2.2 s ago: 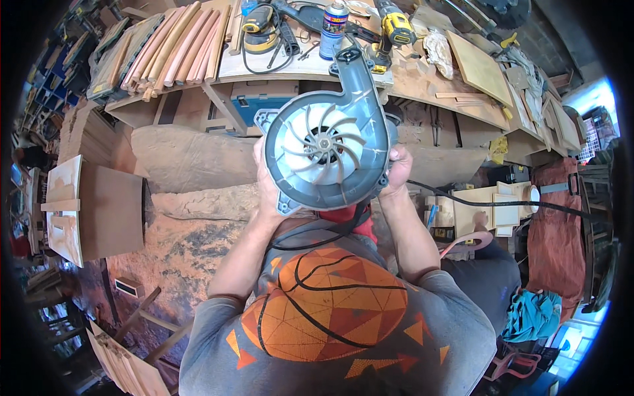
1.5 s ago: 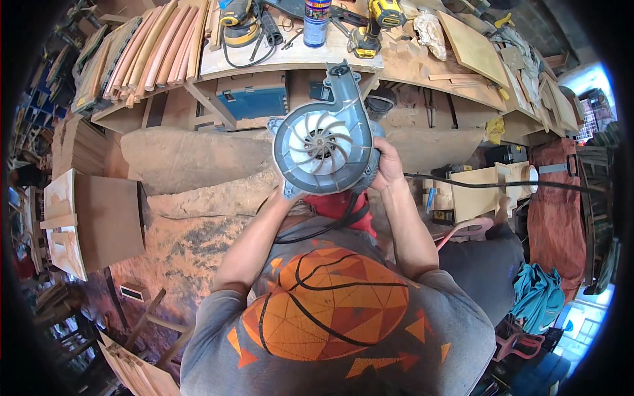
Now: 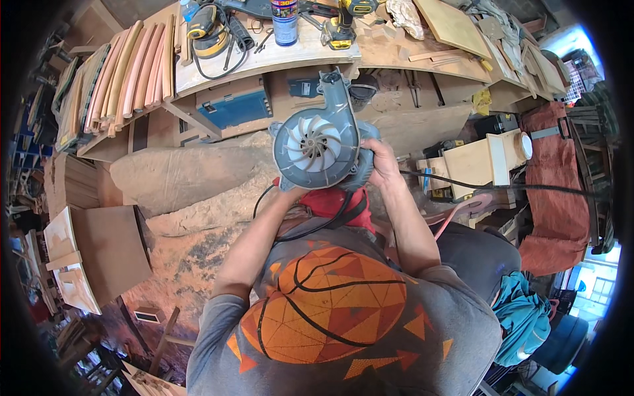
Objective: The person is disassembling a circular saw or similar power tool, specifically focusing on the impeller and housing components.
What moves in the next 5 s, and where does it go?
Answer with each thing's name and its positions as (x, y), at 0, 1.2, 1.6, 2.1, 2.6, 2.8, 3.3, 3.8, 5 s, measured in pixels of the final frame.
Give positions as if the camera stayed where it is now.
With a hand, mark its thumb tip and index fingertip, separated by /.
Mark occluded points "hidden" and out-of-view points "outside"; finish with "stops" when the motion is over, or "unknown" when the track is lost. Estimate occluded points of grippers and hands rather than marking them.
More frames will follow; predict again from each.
blower body with white impeller: (317, 148) (322, 143) (322, 140) (185, 134) (247, 148) (287, 154) (299, 158) (291, 160) (292, 154)
black power cord: (474, 186) (474, 186) (474, 186) (457, 157) (435, 136) (493, 185) stops
left hand: (328, 175)/(327, 151) (330, 171)/(332, 149) (329, 167)/(329, 145) (207, 139)/(192, 131) (269, 163)/(253, 146) (300, 173)/(287, 153) (321, 183)/(307, 153) (295, 181)/(282, 156) (291, 164)/(276, 144)
right hand: (360, 142)/(351, 133) (374, 133)/(361, 122) (368, 136)/(356, 127) (384, 151)/(384, 133) (448, 127)/(443, 100) (385, 123)/(385, 100) (334, 129)/(331, 115) (328, 131)/(322, 120) (233, 1)/outside

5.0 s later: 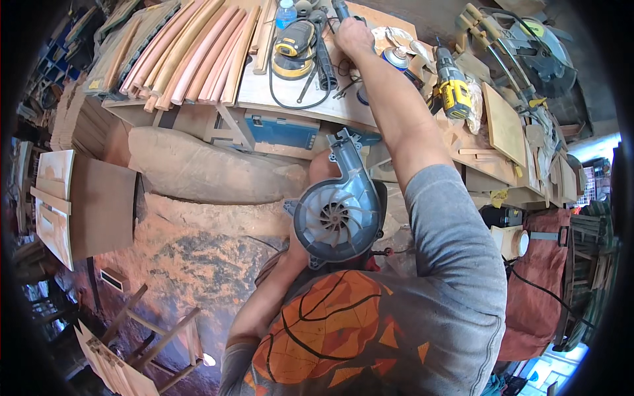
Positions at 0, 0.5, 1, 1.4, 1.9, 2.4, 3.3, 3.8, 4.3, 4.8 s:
blower body with white impeller: (336, 217) (341, 215) (322, 231) (322, 253) (349, 248) (343, 249) (332, 251) (339, 267) (341, 265) (348, 266)
gray blower housing cover: (349, 30) (364, 116) (372, 251) (364, 249) (485, 227) (439, 162) (391, 244) (367, 256) (370, 254) (365, 251)
left hand: (332, 225)/(325, 200) (334, 227)/(328, 207) (336, 244)/(335, 225) (342, 249)/(343, 231) (344, 261)/(342, 237) unknown
right hand: (336, 28)/(348, 30) outside (406, 207)/(394, 204) (407, 213)/(397, 215) (510, 254)/(511, 232) (438, 191)/(438, 171) (435, 246)/(427, 224) (392, 232)/(404, 204) (401, 224)/(404, 204) (395, 224)/(407, 212)

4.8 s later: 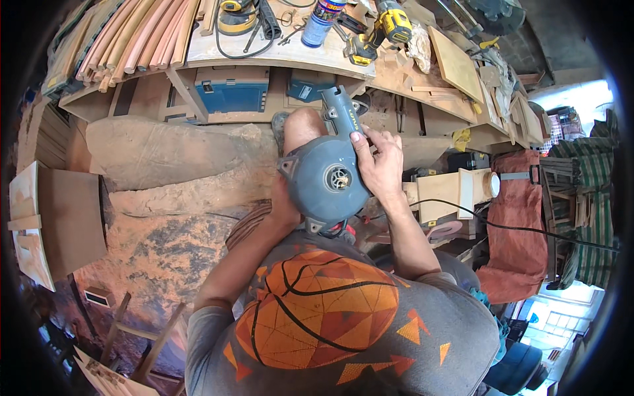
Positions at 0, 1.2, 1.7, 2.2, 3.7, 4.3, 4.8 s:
blower body with white impeller: (315, 196) (318, 197) (324, 182) (350, 182) (347, 178) (359, 175) (359, 181)
gray blower housing cover: (330, 179) (331, 194) (335, 194) (356, 195) (357, 189) (367, 185) (370, 195)
left hand: (302, 171)/(315, 160) (292, 189)/(293, 180) (315, 196)/(300, 159) (359, 185)/(345, 164) (359, 190)/(350, 170) (378, 176)/(354, 161) (375, 192)/(360, 175)
right hand: (353, 137)/(364, 128) (362, 136)/(358, 125) (367, 150)/(349, 140) (367, 174)/(358, 145) (378, 162)/(353, 149) (380, 149)/(361, 134) (375, 176)/(364, 155)

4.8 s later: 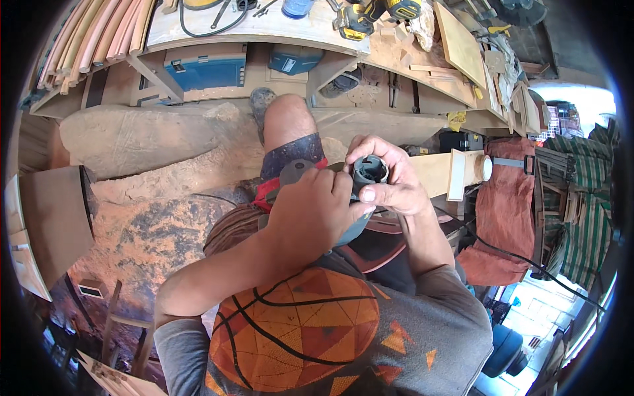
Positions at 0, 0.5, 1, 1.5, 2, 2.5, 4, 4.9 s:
blower body with white impeller: (342, 198) (333, 205) (304, 208) (307, 193) (299, 181) (305, 154) (272, 192) (281, 198)
gray blower housing cover: (354, 216) (339, 223) (308, 221) (304, 203) (298, 153) (288, 122) (262, 166) (275, 171)
left hand: (360, 210)/(343, 189) (334, 213)/(313, 184) (290, 216)/(278, 181) (282, 176)/(265, 157) (282, 168)/(262, 149) (258, 114)/(260, 119) (249, 188)/(231, 174) (259, 184)/(245, 164)
right hand: (362, 199)/(350, 165) (328, 203)/(321, 167) (302, 218)/(282, 185) (307, 151)/(292, 131) (320, 54)/(312, 60) (313, 110)/(340, 79) (271, 16)/(271, 15) (275, 116)/(271, 110)

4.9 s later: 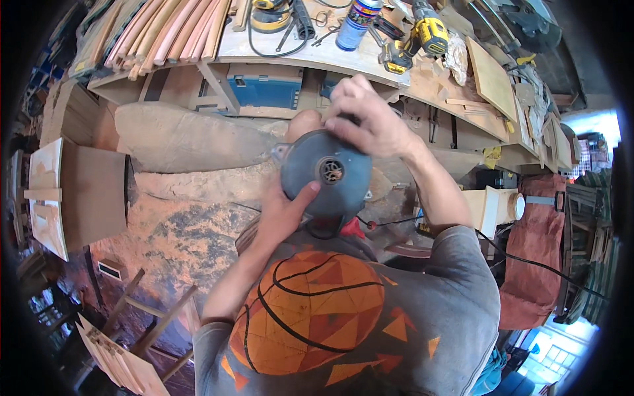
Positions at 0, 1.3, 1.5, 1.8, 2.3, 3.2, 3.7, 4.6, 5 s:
blower body with white impeller: (328, 198) (338, 200) (335, 197) (329, 193) (319, 187) (311, 178) (301, 168) (303, 169) (308, 179)
gray blower housing cover: (326, 174) (340, 186) (336, 183) (328, 178) (316, 171) (303, 158) (295, 150) stops
left hand: (312, 182)/(300, 167) (332, 189)/(309, 170) (327, 184)/(304, 166) (320, 179)/(299, 162) (308, 171)/(293, 161) (289, 169)/(276, 161) (278, 161)/(270, 154) (269, 155)/(273, 157) (275, 157)/(280, 158)
right hand: (333, 125)/(330, 120) (306, 154)/(304, 146) (301, 153)/(301, 142) (287, 150)/(290, 139) (274, 153)/(276, 138) (341, 29)/(379, 22) (359, 38)/(381, 30) (328, 48)/(330, 48) (345, 90)/(342, 79)

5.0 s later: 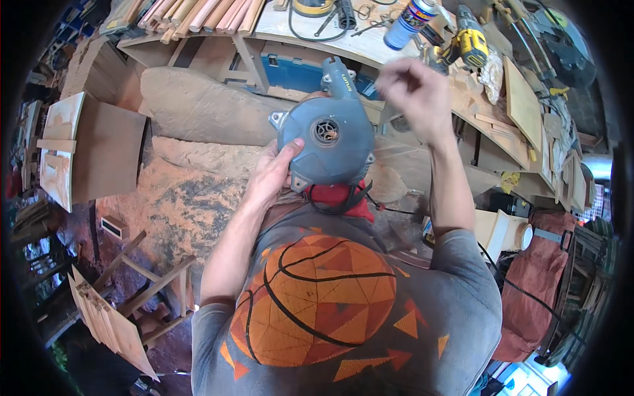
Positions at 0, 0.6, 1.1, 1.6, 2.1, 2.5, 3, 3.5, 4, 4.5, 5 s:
blower body with white impeller: (329, 166) (355, 156) (355, 158) (350, 154) (352, 152) (351, 151) (344, 150) (347, 148) (338, 143) (314, 170) (313, 178)
gray blower housing cover: (326, 138) (360, 144) (360, 146) (356, 142) (356, 141) (356, 142) (348, 137) (352, 136) (341, 132) (301, 155) (299, 164)
left hand: (300, 138)/(304, 141) (339, 152)/(329, 158) (341, 153)/(332, 160) (335, 148)/(329, 152) (333, 146)/(329, 148) (332, 147)/(326, 149) (325, 142)/(322, 146) (330, 141)/(325, 144) (315, 139)/(315, 139) (273, 160)/(273, 154) (273, 168)/(271, 160)
right hand: (382, 84)/(381, 73) (342, 205)/(327, 184) (339, 206)/(323, 186) (343, 203)/(333, 189) (337, 198)/(333, 194) (333, 200)/(330, 195) (329, 196)/(328, 187) (329, 195)/(330, 186) (317, 190)/(325, 175) (365, 43)/(364, 39) (363, 36)/(363, 38)

